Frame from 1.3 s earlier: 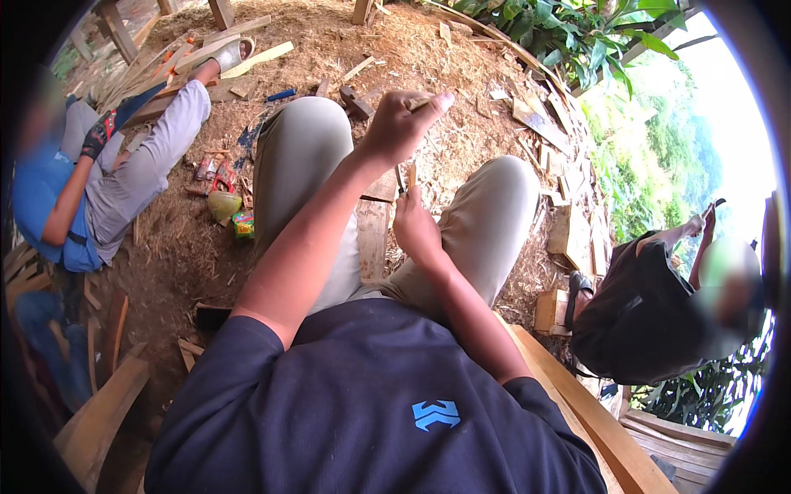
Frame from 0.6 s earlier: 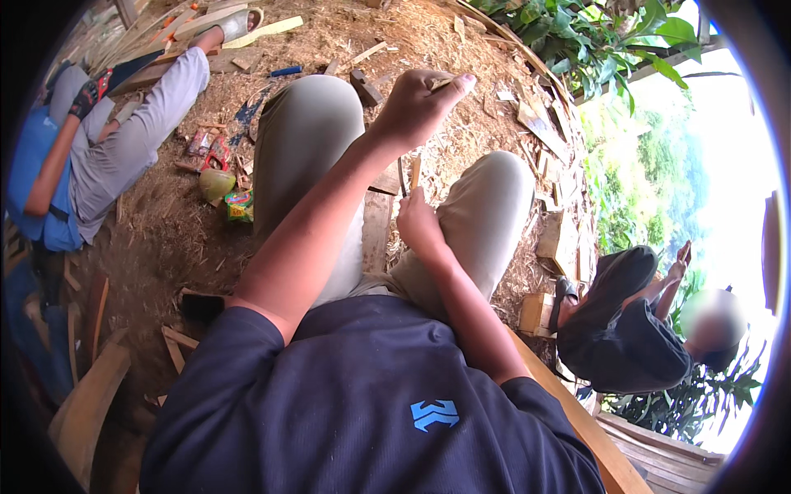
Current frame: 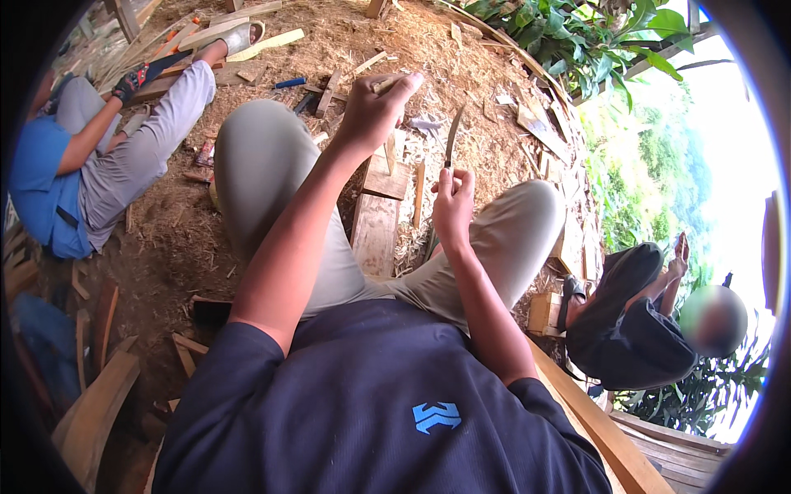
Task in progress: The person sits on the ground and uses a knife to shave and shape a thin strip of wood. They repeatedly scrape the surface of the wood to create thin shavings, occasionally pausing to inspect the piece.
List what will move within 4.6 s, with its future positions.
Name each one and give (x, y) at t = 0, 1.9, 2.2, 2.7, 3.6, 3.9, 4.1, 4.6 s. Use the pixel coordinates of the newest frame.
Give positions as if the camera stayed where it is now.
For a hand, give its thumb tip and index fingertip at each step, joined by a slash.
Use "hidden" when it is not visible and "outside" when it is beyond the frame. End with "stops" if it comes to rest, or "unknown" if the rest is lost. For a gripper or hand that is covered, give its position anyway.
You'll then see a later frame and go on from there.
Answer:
thin wooden strip: (389, 109) (394, 93) (383, 92) (369, 88) (385, 88) (388, 89) (399, 96) (397, 101)
carving knife: (449, 161) (404, 159) (398, 157) (395, 171) (412, 158) (403, 166) (407, 176) (403, 165)
left hand: (419, 81)/(401, 109) (386, 46)/(370, 70) (376, 43)/(362, 67) (364, 42)/(355, 69) (383, 50)/(371, 74) (392, 55)/(377, 79) (410, 75)/(393, 93) (412, 82)/(394, 100)
right hand: (444, 172)/(446, 177) (409, 166)/(414, 176) (409, 162)/(403, 177) (402, 179)/(400, 191) (418, 166)/(421, 172) (412, 169)/(406, 191) (409, 182)/(413, 199) (413, 167)/(411, 190)

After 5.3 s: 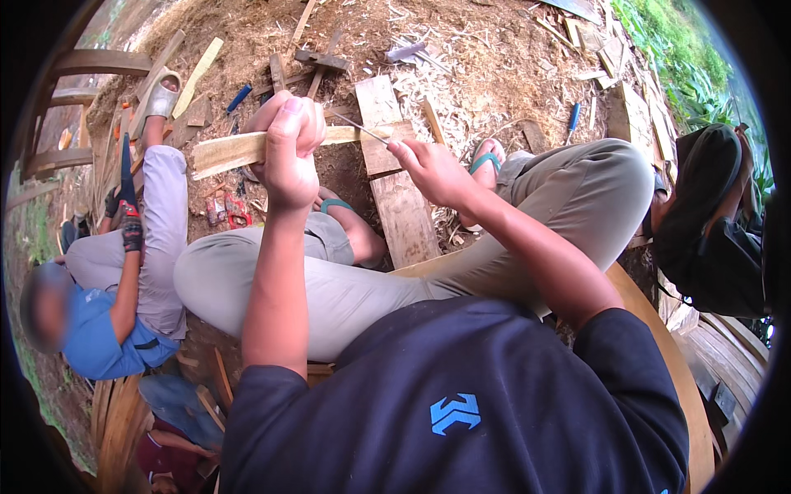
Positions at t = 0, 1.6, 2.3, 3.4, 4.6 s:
thin wooden strip: (297, 140) (283, 134) (274, 155) hidden (283, 154)
left hand: (290, 102)/(289, 140) (273, 94)/(276, 131) (211, 123)/(265, 146) unknown
right hand: (395, 144)/(404, 160) (396, 142)/(412, 163) (390, 161)/(407, 170) (394, 167)/(409, 160) (390, 169)/(399, 158)

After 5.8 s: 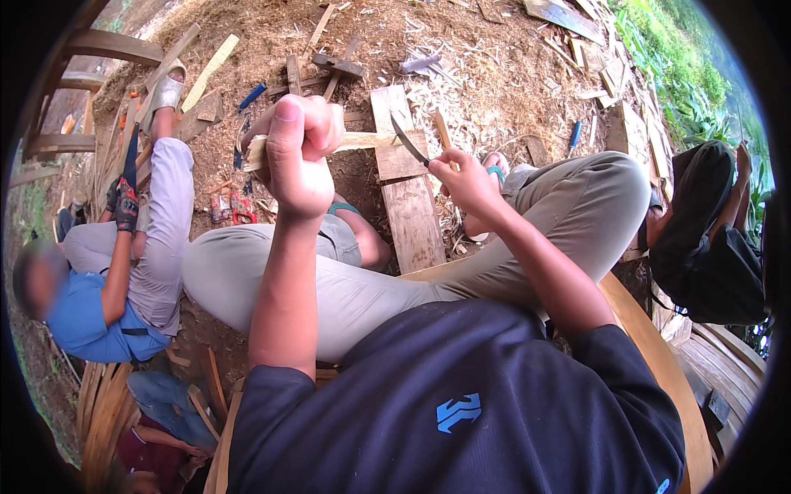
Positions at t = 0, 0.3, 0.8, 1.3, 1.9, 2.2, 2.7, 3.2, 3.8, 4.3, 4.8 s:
thin wooden strip: (331, 142) (324, 142) (333, 145) (330, 143) (340, 143) (339, 140) (349, 139) (342, 135) (321, 142) (320, 146) (325, 139)
carving knife: (421, 158) (403, 154) (429, 157) (410, 154) (410, 155) (410, 154) (435, 163) (414, 154) (419, 140) (408, 156) (417, 153)
left hand: (276, 105)/(313, 142) (266, 101)/(302, 141) (309, 112)/(318, 158) (277, 108)/(290, 153) (281, 109)/(291, 152) (275, 100)/(290, 142) (292, 107)/(299, 151) (281, 104)/(301, 135) (308, 102)/(322, 139) (319, 105)/(329, 142) (326, 104)/(323, 137)
right hand: (433, 164)/(438, 168) (417, 167)/(422, 159) (441, 165)/(445, 163) (417, 166)/(422, 162) (422, 169)/(427, 163) (424, 163)/(430, 156) (440, 170)/(446, 167) (425, 165)/(434, 164) (427, 144)/(436, 157) (418, 162)/(430, 172) (421, 156)/(433, 167)

